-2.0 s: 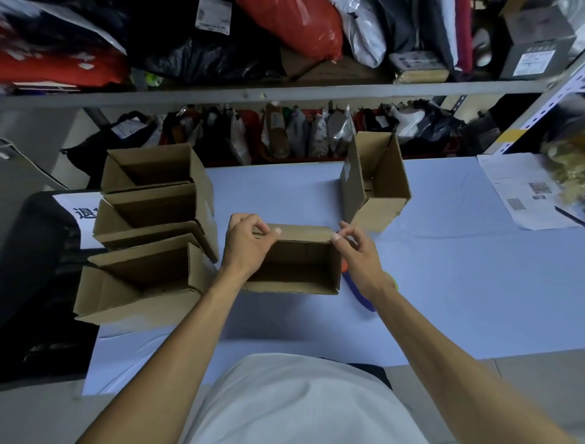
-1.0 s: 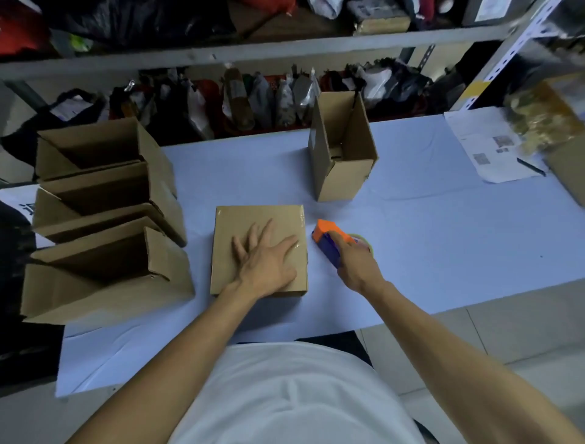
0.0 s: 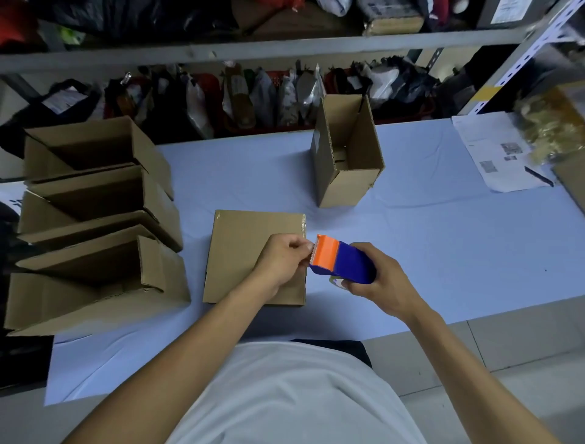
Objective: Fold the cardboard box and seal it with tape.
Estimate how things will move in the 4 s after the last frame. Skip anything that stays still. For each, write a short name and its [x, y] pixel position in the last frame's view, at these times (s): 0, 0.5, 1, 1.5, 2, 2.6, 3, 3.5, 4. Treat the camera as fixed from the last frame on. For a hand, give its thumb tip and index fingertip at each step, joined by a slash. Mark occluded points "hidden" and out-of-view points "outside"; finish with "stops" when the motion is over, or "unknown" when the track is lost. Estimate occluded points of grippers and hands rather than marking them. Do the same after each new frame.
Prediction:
blue and orange tape dispenser: [342, 262] [339, 262] [368, 264] [364, 261] [359, 258] [352, 283] [359, 263] [350, 272] [355, 273]
left hand: [307, 243]/[316, 249] [303, 251]/[308, 250] [287, 253]/[292, 253] [289, 255]/[290, 257] [285, 254]/[286, 254] [298, 266]/[308, 265] [287, 250]/[302, 246] [286, 253]/[287, 259] [275, 249]/[279, 257]
right hand: [336, 283]/[345, 250] [337, 285]/[342, 250] [365, 282]/[370, 260] [363, 279]/[365, 256] [360, 278]/[361, 252] [346, 286]/[349, 277] [357, 279]/[361, 258] [347, 292]/[351, 263] [352, 291]/[355, 266]

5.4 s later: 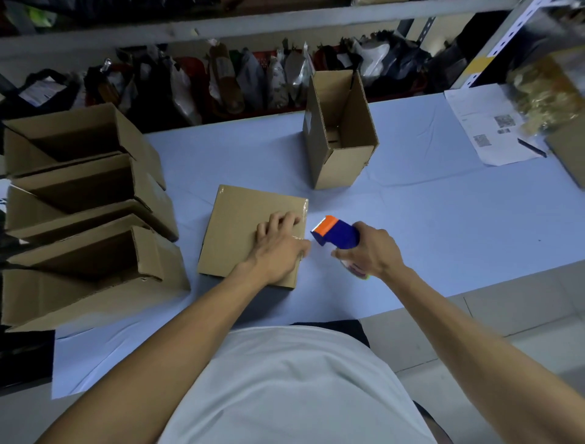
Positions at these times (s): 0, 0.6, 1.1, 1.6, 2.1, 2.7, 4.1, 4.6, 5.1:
small brown cardboard box: [254, 236] [248, 230] [244, 230] [242, 225] [243, 227] [242, 227] [250, 222] [258, 218] [264, 219]
blue and orange tape dispenser: [339, 238] [335, 246] [351, 269] stops
left hand: [298, 251]/[302, 252] [294, 258]/[289, 220] [278, 269]/[263, 230] [272, 260]/[261, 223] [266, 261]/[264, 221] [264, 261]/[262, 225] [270, 261]/[246, 229] [264, 236]/[252, 205] [287, 264]/[269, 190]
right hand: [335, 254]/[350, 240] [338, 260]/[344, 241] [282, 265]/[279, 222] [276, 261]/[281, 223] [282, 255]/[281, 223] [279, 257]/[288, 225] [272, 261]/[294, 242] [290, 243]/[307, 197] [280, 210]/[298, 159]

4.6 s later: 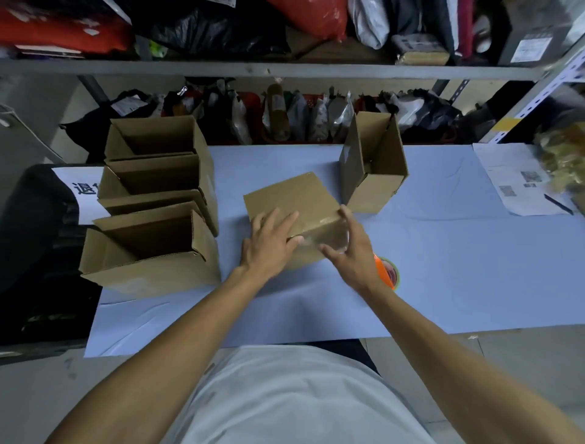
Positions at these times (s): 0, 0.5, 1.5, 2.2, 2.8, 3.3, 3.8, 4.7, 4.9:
small brown cardboard box: [295, 222] [301, 221] [302, 242] [299, 242] [300, 239] stops
blue and orange tape dispenser: [386, 273] [386, 273] [386, 273] [386, 265] [398, 247] [395, 234] [422, 249] [385, 250] [377, 248]
left hand: [300, 235]/[293, 209] [316, 264]/[311, 195] [310, 264]/[310, 232] [339, 266]/[350, 267] [356, 237]/[360, 236] [328, 228]/[329, 239] [319, 227]/[321, 232] [344, 238]/[352, 231] [352, 247]/[354, 241]
right hand: [321, 245]/[341, 208] [318, 213]/[339, 174] [327, 259]/[336, 236] [383, 270]/[388, 251] [381, 271]/[396, 253] [387, 264]/[396, 245] [416, 278]/[422, 258] [379, 276]/[387, 258] [368, 274]/[376, 255]

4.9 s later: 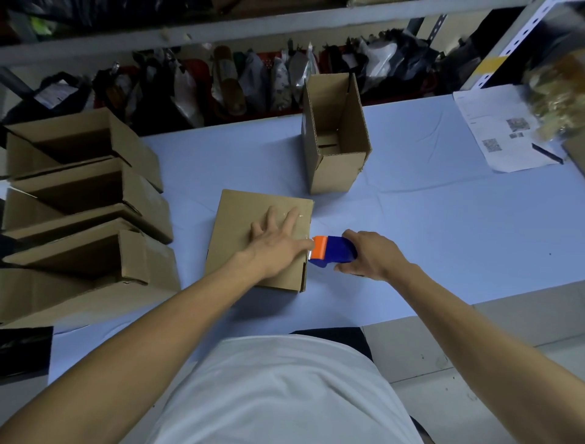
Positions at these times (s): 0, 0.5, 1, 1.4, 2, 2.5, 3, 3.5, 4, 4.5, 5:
small brown cardboard box: [259, 240] [259, 240] [256, 241] [256, 241] [256, 241] [255, 243] [253, 245] [252, 238] [247, 237] [245, 234] [253, 231]
blue and orange tape dispenser: [333, 251] [361, 269] [327, 275] [314, 277] [337, 260] [338, 265] [313, 273] [324, 261] [357, 284] stops
left hand: [310, 246]/[315, 236] [307, 262]/[306, 217] [301, 249]/[306, 255] [294, 257]/[295, 251] [284, 246]/[280, 242] [282, 251]/[277, 249] [292, 252]/[305, 254] [296, 276]/[291, 280] [291, 274]/[279, 256] [289, 261]/[251, 236] [268, 276]/[263, 268]
right hand: [336, 268]/[344, 244] [344, 262]/[367, 260] [334, 285]/[340, 254] [329, 283]/[335, 252] [352, 274]/[356, 250] [351, 278]/[354, 255] [332, 288]/[333, 266] [347, 256]/[348, 239] [299, 241]/[286, 222] [285, 251]/[281, 229] [285, 254]/[285, 232]

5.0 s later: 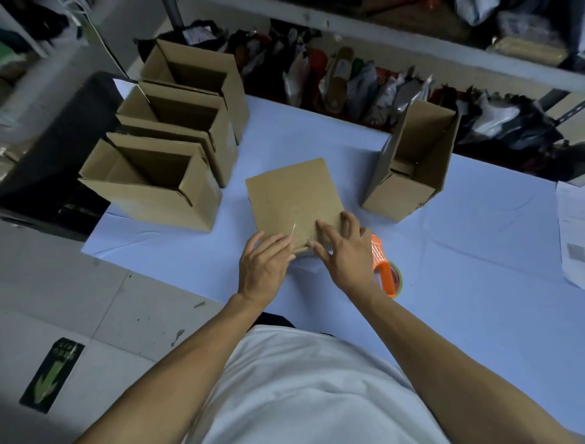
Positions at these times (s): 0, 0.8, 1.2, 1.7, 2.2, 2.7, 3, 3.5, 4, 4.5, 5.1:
small brown cardboard box: [296, 209] [310, 230] [312, 225] [313, 219] [313, 225] [297, 200] [300, 209] [312, 215] stops
blue and orange tape dispenser: [384, 268] [384, 268] [384, 268] [384, 268] [384, 268] [367, 253] [385, 257] [403, 263] [397, 253] [396, 255] [391, 251]
left hand: [288, 254]/[288, 244] [300, 211]/[298, 194] [302, 189]/[306, 194] [310, 180]/[318, 180] [310, 190]/[314, 191] [314, 244]/[309, 213] [323, 253]/[316, 216] [345, 241]/[338, 219] [364, 235]/[363, 241] [367, 239]/[367, 241] [340, 214]/[342, 213]
right hand: [313, 242]/[323, 225] [324, 205]/[329, 197] [321, 190]/[320, 190] [325, 190]/[332, 179] [328, 202]/[349, 181] [357, 257]/[365, 243] [368, 264]/[358, 246] [387, 278]/[401, 254] [372, 274]/[393, 248] [369, 279]/[390, 257] [378, 282]/[393, 262]

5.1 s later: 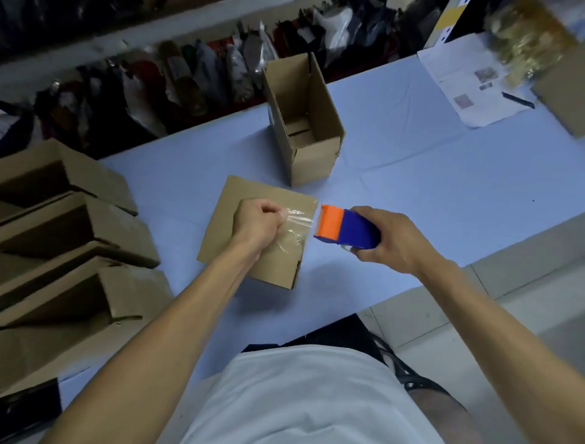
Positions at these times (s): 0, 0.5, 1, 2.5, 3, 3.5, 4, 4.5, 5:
small brown cardboard box: [259, 231] [262, 232] [261, 234] [276, 262] [266, 255] [264, 268] [267, 267] [266, 236] [251, 216]
blue and orange tape dispenser: [347, 229] [359, 234] [341, 234] [366, 264] stops
left hand: [280, 216]/[282, 216] [277, 207]/[273, 208] [283, 216]/[313, 209] [269, 253]/[259, 234] [239, 232]/[236, 241] [250, 239]/[254, 234] [247, 240]/[250, 238] [254, 237]/[213, 213] [202, 254]/[178, 227]
right hand: [353, 251]/[352, 224] [359, 254]/[362, 231] [351, 255]/[349, 231] [306, 222]/[295, 219] [279, 223]/[263, 213] [258, 237]/[255, 233] [257, 241]/[253, 234] [290, 277]/[246, 216] [285, 202]/[276, 180]

